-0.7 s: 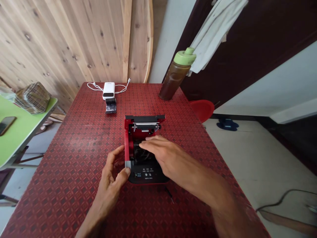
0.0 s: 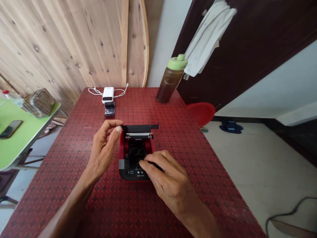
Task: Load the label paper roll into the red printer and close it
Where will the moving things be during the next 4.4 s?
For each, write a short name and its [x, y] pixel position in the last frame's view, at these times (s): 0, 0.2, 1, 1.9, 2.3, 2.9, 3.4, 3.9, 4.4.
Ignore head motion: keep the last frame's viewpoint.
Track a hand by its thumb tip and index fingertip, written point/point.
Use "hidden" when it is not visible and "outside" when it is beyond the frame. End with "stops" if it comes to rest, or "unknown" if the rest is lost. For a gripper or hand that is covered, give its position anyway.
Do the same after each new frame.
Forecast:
black label roll with white ends: [137, 149] hidden hidden hidden [136, 148] [133, 147] [132, 145] [135, 142] [164, 133]
left hand: [123, 126]/[124, 125] [125, 143]/[122, 141] [125, 152]/[122, 140] [124, 156]/[121, 144] [122, 158]/[121, 144] [121, 158]/[121, 145] [121, 159]/[120, 145] [121, 158]/[119, 144] [121, 156]/[119, 144]
right hand: [148, 163]/[138, 164] [149, 165]/[138, 165] [149, 169]/[144, 153] [156, 172]/[166, 154] [160, 166]/[160, 153] [134, 144]/[129, 144] [135, 142]/[130, 142] [138, 144]/[135, 144] [162, 134]/[167, 132]

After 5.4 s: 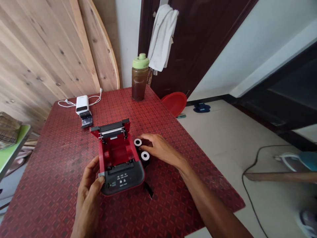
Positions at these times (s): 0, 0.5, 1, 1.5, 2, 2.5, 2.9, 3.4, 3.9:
black label roll with white ends: [145, 157] [145, 157] [158, 152] [128, 155] [119, 153] [120, 154] [115, 156] [115, 159] hidden
left hand: [102, 171]/[100, 158] [102, 171]/[99, 157] [102, 172]/[100, 157] [103, 173]/[103, 158] [102, 173]/[102, 157] [103, 173]/[103, 157] [102, 174]/[103, 159] [87, 135]/[95, 132] [103, 160]/[97, 148]
right hand: [140, 147]/[135, 145] [156, 159]/[148, 151] [154, 159]/[152, 151] [126, 162]/[120, 151] [120, 155]/[115, 155] [120, 154]/[114, 155] [118, 168]/[112, 171] [122, 165]/[117, 173] [128, 169]/[121, 173]

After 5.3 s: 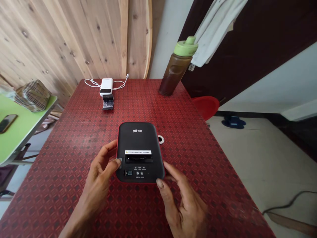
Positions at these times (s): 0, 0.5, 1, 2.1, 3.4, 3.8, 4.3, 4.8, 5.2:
black label roll with white ends: [160, 140] [160, 140] [160, 140] [160, 140] [170, 138] [181, 150] [135, 143] stops
black label roll with white ends: hidden [136, 148] [132, 145] [194, 157] [166, 171] [166, 171] hidden hidden hidden
right hand: [162, 179]/[163, 165] [169, 174]/[166, 160] [135, 142]/[129, 142] [185, 158]/[190, 152] [166, 142]/[165, 136] [174, 163]/[166, 146] [141, 144]/[135, 143] [137, 141]/[135, 144] [140, 153]/[127, 151]

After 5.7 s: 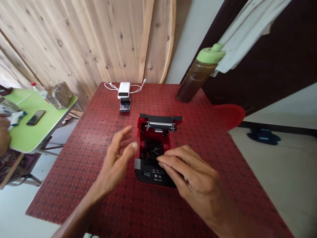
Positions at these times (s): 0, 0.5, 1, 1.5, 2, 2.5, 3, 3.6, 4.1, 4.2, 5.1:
black label roll with white ends: [154, 149] [155, 156] hidden hidden hidden hidden [155, 148] [153, 147] [150, 145] [149, 145] [191, 135]
left hand: [137, 140]/[134, 127] [149, 125]/[151, 128] [146, 152]/[140, 133] [146, 152]/[139, 134] [141, 158]/[138, 141] [143, 158]/[137, 140] [140, 159]/[138, 141] stops
right hand: [164, 158]/[157, 163] [168, 173]/[157, 169] [169, 170]/[157, 167] [172, 174]/[164, 164] [187, 185]/[190, 170] [188, 185]/[191, 170] [188, 163]/[180, 155] [158, 145]/[153, 147] [151, 139]/[144, 140] [151, 140]/[144, 140] [189, 138]/[188, 131]

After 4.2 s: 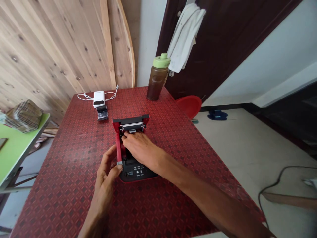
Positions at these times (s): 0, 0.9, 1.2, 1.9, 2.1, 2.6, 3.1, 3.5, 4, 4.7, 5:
black label roll with white ends: [129, 147] [154, 130] [164, 126] [155, 140] stops
black label roll with white ends: hidden [162, 166] [162, 166] [162, 166] [162, 166] [169, 164] [171, 158] [135, 150] [132, 150] stops
right hand: [130, 141]/[124, 143] [154, 133]/[153, 127] [162, 127]/[167, 125] [154, 146]/[154, 140] [165, 152]/[161, 144] [165, 167]/[163, 159] [164, 168]/[161, 154] [139, 151]/[132, 154] [137, 151]/[130, 150] [137, 150]/[128, 154] [138, 152]/[131, 158]

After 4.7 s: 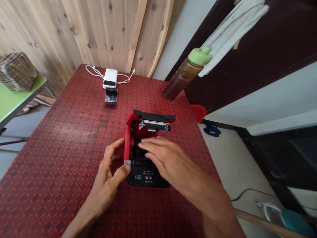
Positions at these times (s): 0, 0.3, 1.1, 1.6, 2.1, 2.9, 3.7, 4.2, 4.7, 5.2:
black label roll with white ends: [140, 147] [140, 147] [144, 151] [144, 152] hidden hidden hidden [144, 150] [138, 148] [167, 155]
left hand: [130, 160]/[126, 140] [131, 160]/[127, 140] [130, 158]/[127, 140] [128, 113]/[133, 109] [132, 154]/[121, 132] [131, 159]/[126, 139] [130, 159]/[125, 139] [130, 160]/[126, 140] stops
right hand: [147, 150]/[135, 151] [146, 152]/[137, 157] [153, 159]/[148, 163] [155, 165]/[149, 167] [156, 169]/[149, 170] [168, 178]/[173, 161] [157, 185]/[167, 166] [169, 170]/[169, 158] [142, 146]/[134, 147] [168, 161]/[165, 152]

